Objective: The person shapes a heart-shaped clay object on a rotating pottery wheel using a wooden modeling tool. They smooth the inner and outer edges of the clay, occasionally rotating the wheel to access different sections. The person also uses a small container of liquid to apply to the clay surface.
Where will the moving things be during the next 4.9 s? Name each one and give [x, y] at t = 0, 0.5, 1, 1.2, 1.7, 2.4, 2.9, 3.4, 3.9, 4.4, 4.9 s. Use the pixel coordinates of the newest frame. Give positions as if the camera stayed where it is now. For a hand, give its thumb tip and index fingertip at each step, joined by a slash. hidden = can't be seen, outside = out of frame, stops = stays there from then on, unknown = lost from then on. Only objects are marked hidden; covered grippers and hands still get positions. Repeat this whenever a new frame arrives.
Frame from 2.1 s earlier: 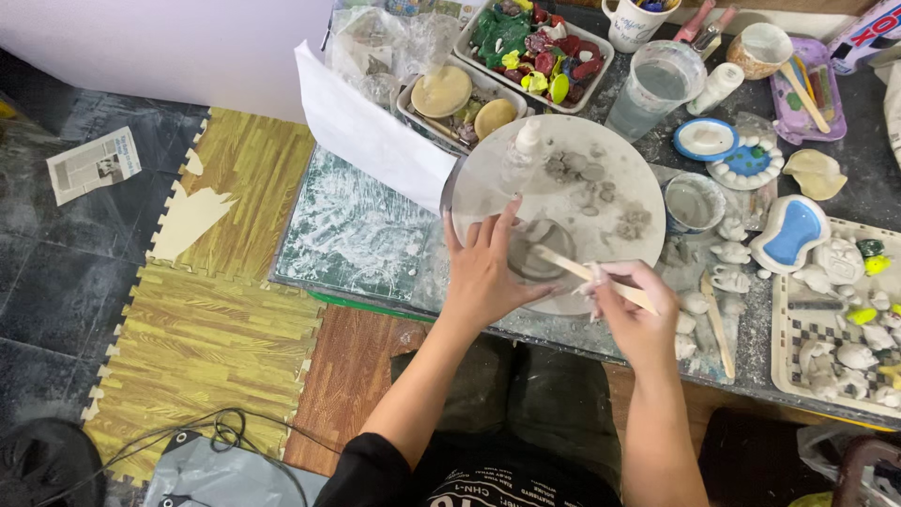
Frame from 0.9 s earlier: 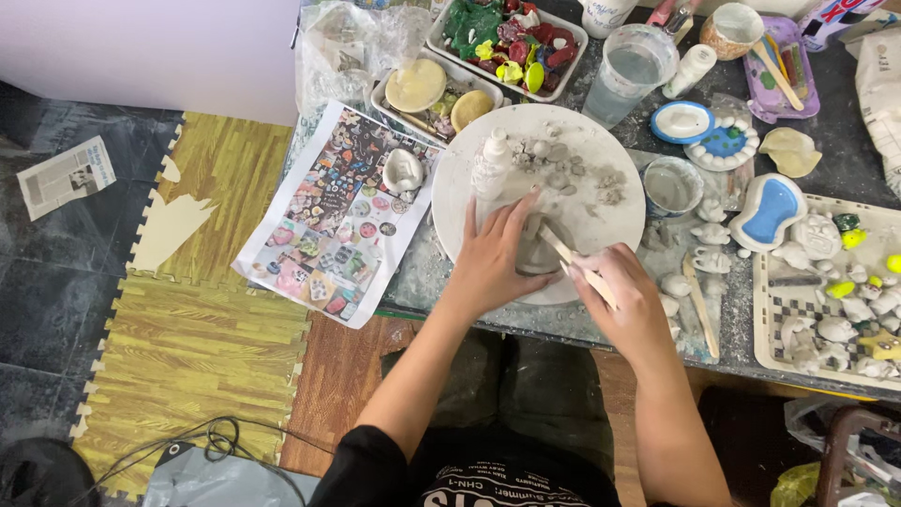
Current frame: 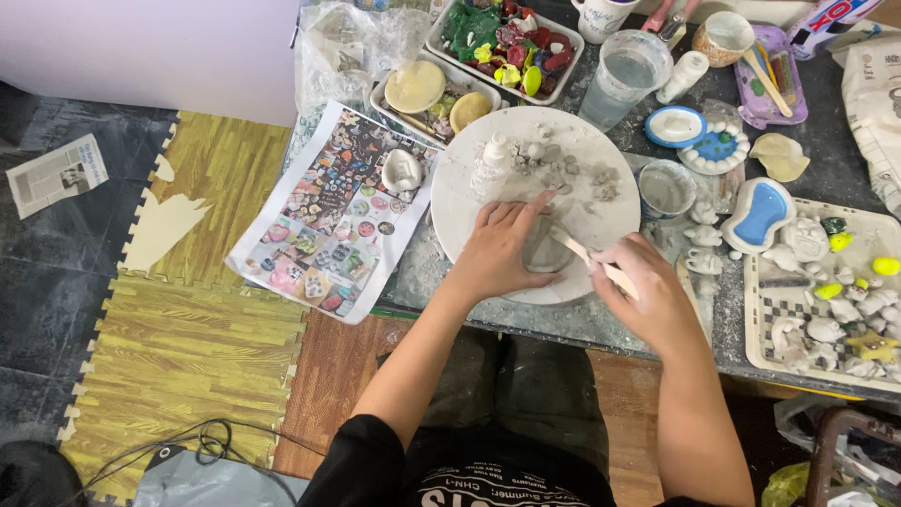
wooden modeling tool: [594, 263] [586, 265] [595, 240] [555, 231] [576, 254] [533, 277] [538, 275] [546, 282] [585, 267] [558, 271] [544, 279]
heart-shaped gray clay dish: [543, 242] [541, 243] [509, 239] [499, 235] [504, 241] stops
left hand: [556, 278]/[549, 186] [558, 279]/[552, 189] [511, 280]/[508, 189] [494, 273]/[491, 185] [510, 276]/[492, 195] [519, 280]/[494, 202] [520, 281]/[492, 202] [517, 280]/[493, 199] [502, 277]/[490, 192] [510, 280]/[493, 198] [514, 282]/[493, 200]
right hand: [586, 265]/[593, 256] [590, 280]/[600, 274] [603, 247]/[595, 236] [565, 240]/[550, 226] [579, 250]/[578, 260] [530, 277]/[541, 287] [532, 281]/[543, 290] [536, 290]/[545, 290] [581, 276]/[587, 272] [553, 268]/[567, 274] [535, 283]/[550, 285]

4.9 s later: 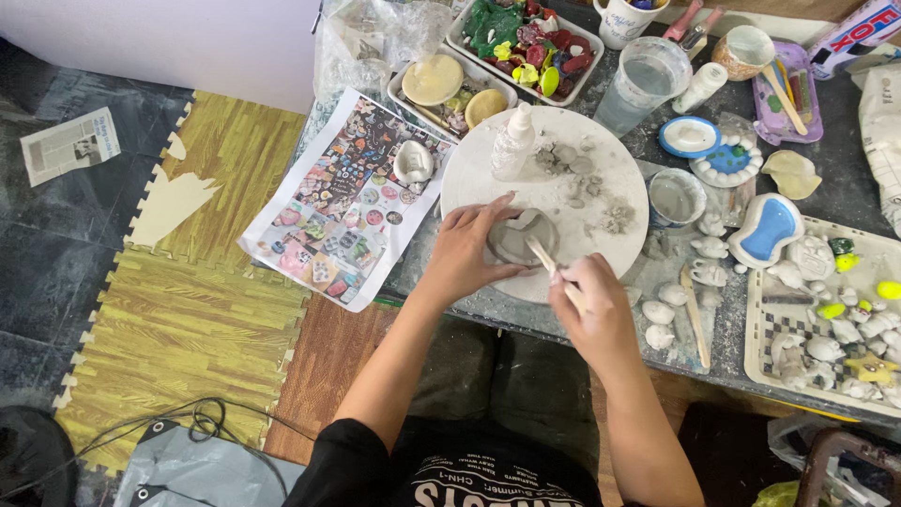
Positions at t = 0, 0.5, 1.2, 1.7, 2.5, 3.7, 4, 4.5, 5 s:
wooden modeling tool: [556, 273] [553, 267] [587, 249] [574, 255] [555, 274] [574, 255] [624, 231] [539, 185] [535, 193]
heart-shaped gray clay dish: [521, 238] [524, 237] [530, 238] [539, 236] [538, 237] [526, 231] [514, 231] [507, 224] [509, 223]
left hand: [525, 275]/[511, 193] [526, 274]/[508, 196] [538, 272]/[514, 189] [546, 273]/[545, 185] [543, 273]/[545, 184] [518, 266]/[509, 181] [510, 271]/[487, 182] [507, 261]/[466, 201] [507, 258]/[473, 196]
right hand: [547, 277]/[561, 280] [546, 273]/[560, 280] [590, 253]/[596, 247] [575, 266]/[589, 270] [554, 283]/[569, 289] [582, 262]/[580, 261] [628, 237]/[627, 231] [537, 183]/[541, 191] [534, 184]/[533, 194]

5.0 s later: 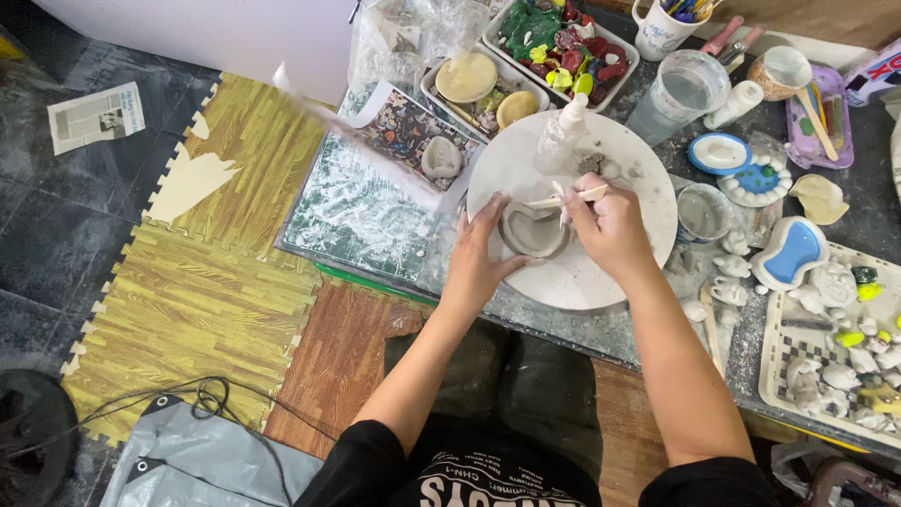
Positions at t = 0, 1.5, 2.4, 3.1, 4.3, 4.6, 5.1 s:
wooden modeling tool: [566, 200] [585, 246] [587, 247] [573, 253] [626, 202] [628, 229] [589, 256]
left hand: [530, 263]/[501, 199] [558, 262]/[524, 177] [562, 259]/[521, 175] [560, 261]/[514, 175] [549, 265]/[490, 181] [546, 262]/[494, 176] [538, 254]/[499, 161]
right hand: [566, 190]/[563, 201] [587, 248]/[594, 242] [589, 254]/[592, 248] [566, 262]/[573, 256] [624, 195]/[624, 207] [622, 225]/[622, 232] [587, 249]/[592, 262]

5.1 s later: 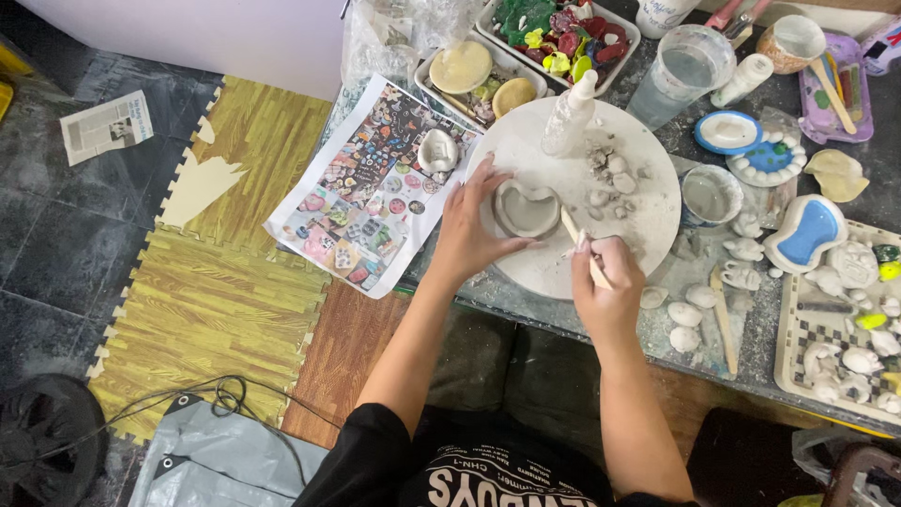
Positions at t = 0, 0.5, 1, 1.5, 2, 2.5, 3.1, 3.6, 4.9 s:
wooden modeling tool: [586, 248] [567, 211] [547, 193] [546, 189] [648, 193] [649, 278] [628, 299] [655, 305] [614, 292]
heart-shaped gray clay dish: [527, 210] [526, 210] [527, 213] [527, 214] [543, 233] [580, 236] [578, 235] [575, 235] [563, 233]
left hand: [533, 248]/[487, 155] [531, 259]/[466, 165] [529, 259]/[458, 168] [528, 261]/[463, 171] [524, 274]/[494, 203] [522, 262]/[531, 214] [521, 261]/[531, 223] [516, 257]/[530, 222] [550, 287]/[519, 202]
right hand: [583, 241]/[589, 254] [567, 216]/[566, 204] [547, 195]/[547, 192] [549, 193]/[551, 193] [637, 184]/[639, 182] [631, 276]/[632, 269] [610, 298]/[612, 292] [634, 303]/[635, 297] [602, 283]/[608, 286]

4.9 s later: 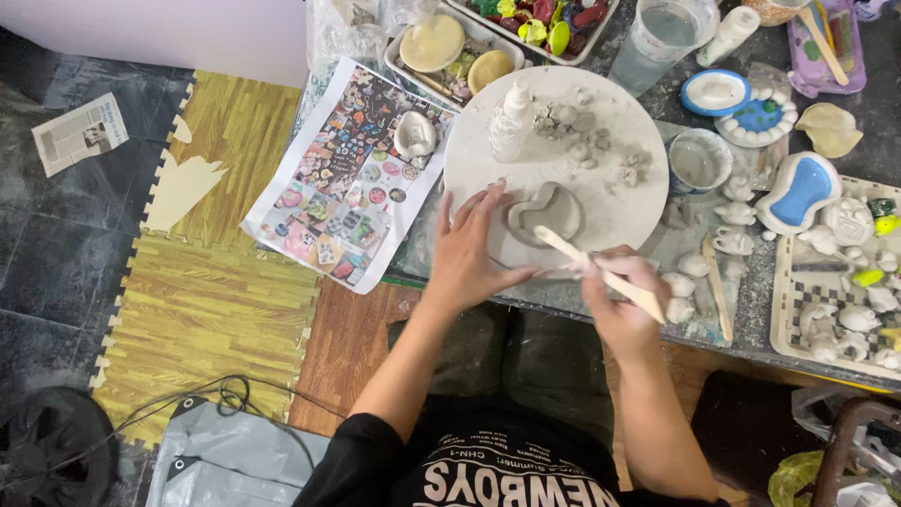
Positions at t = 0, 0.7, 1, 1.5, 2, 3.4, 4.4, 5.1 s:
wooden modeling tool: [600, 273] [585, 277] [575, 274] [589, 277] [571, 285] [612, 274] [602, 257] [610, 239]
left hand: [535, 272]/[497, 187] [542, 259]/[500, 183] [541, 259]/[505, 186] [542, 259]/[506, 191] [540, 259]/[507, 189] [542, 260]/[514, 196] [539, 258]/[506, 178] [538, 255]/[517, 177]
right hand: [587, 265]/[593, 268] [568, 264]/[574, 267] [560, 267]/[566, 270] [571, 263]/[579, 268] [558, 278]/[565, 281] [603, 271]/[605, 272] [592, 259]/[593, 245] [601, 234]/[596, 235]

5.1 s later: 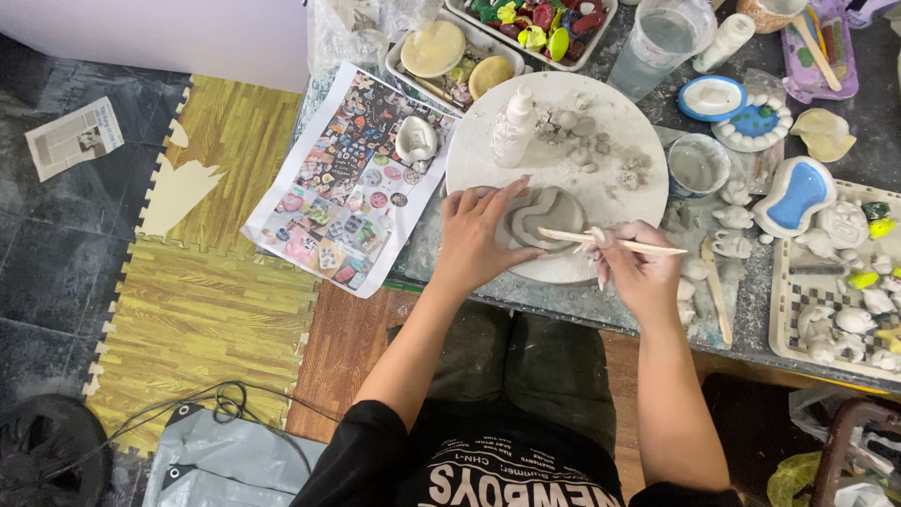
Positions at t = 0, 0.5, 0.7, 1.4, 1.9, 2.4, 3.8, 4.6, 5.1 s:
wooden modeling tool: [612, 242] [603, 240] [606, 234] [603, 239] [602, 251] [599, 241] [597, 264] [679, 249] [604, 224]
heart-shaped gray clay dish: [546, 220] [543, 219] [543, 220] [546, 222] [543, 221] [544, 220] [544, 219] [527, 217] [514, 203]
left hand: [542, 258]/[522, 180] [539, 257]/[524, 181] [540, 262]/[524, 182] [543, 262]/[528, 180] [542, 263]/[525, 179] [541, 261]/[525, 179] [539, 261]/[526, 177] [508, 254]/[497, 175] [534, 235]/[471, 164]
right hand: [604, 237]/[599, 238] [594, 238]/[581, 239] [602, 234]/[591, 232] [588, 239]/[584, 233] [582, 258]/[579, 253] [589, 248]/[580, 239] [597, 274]/[594, 259] [675, 247]/[675, 238] [600, 224]/[600, 212]

